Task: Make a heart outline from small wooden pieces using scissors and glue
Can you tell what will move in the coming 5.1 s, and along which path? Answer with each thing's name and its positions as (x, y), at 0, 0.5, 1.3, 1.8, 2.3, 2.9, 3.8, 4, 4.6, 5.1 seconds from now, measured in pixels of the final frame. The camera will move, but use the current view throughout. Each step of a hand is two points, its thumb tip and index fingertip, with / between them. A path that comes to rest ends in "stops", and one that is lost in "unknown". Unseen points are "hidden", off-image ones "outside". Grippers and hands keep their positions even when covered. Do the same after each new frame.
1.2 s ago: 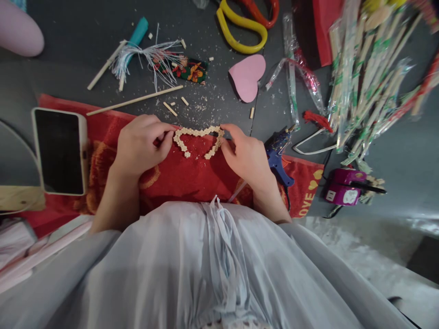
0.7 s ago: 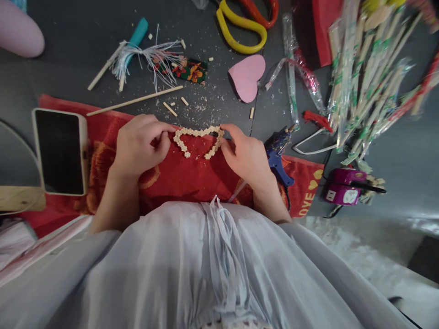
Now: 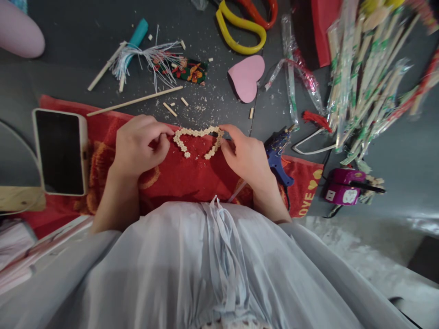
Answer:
heart outline of small wooden pieces: (198, 139) (198, 139) (190, 138) (185, 139) (187, 139) (184, 141) stops
left hand: (165, 135)/(172, 138) (166, 136)/(173, 139) (173, 135)/(175, 133) (173, 131)/(174, 136) (186, 132)/(180, 138) (181, 134)/(178, 141) (189, 139)/(177, 144) (188, 138)/(177, 144) (185, 138)/(177, 144) (183, 138)/(177, 143)
right hand: (224, 141)/(219, 129) (223, 142)/(219, 129) (193, 137)/(189, 130) (186, 134)/(185, 134) (188, 132)/(183, 135) (185, 134)/(183, 134) stops

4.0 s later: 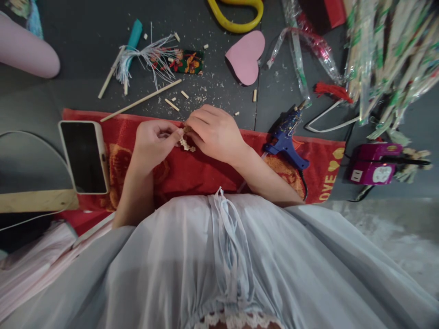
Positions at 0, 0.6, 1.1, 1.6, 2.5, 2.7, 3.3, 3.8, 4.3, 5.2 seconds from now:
heart outline of small wooden pieces: (188, 137) (187, 137) (187, 136) (186, 135) (186, 135) (186, 135) (188, 130) (187, 130) (189, 128) (193, 129)
left hand: (191, 129)/(181, 138) (188, 131)/(181, 138) (186, 131)/(181, 137) (185, 127)/(181, 135) (184, 131)/(181, 135) (185, 130)/(180, 134) (185, 130)/(179, 136) (186, 130)/(178, 135) (186, 129)/(179, 138) (175, 131)/(175, 135)
right hand: (189, 129)/(186, 132) (188, 128)/(187, 133) (188, 129)/(187, 131) (190, 127)/(189, 130) (189, 128)/(189, 133) (189, 127)/(189, 131) (189, 125)/(189, 125) (187, 125)/(188, 127) (190, 125)/(188, 123) (185, 142)/(191, 145)

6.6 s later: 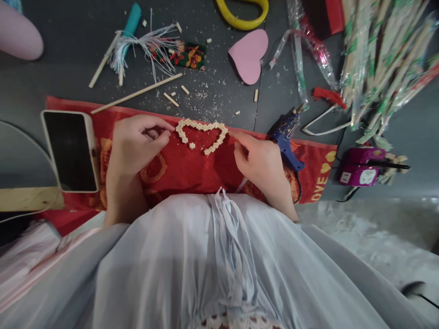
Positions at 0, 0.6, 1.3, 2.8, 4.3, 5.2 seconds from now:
left hand: (166, 132)/(171, 131) (173, 133)/(172, 129) (165, 134)/(176, 118) (160, 145)/(175, 135) (160, 145)/(179, 136) (161, 143)/(180, 136)
right hand: (239, 146)/(228, 134) (240, 146)/(228, 134) (240, 146)/(227, 128) (232, 155)/(225, 134) (233, 153)/(224, 137) (233, 156)/(221, 141)

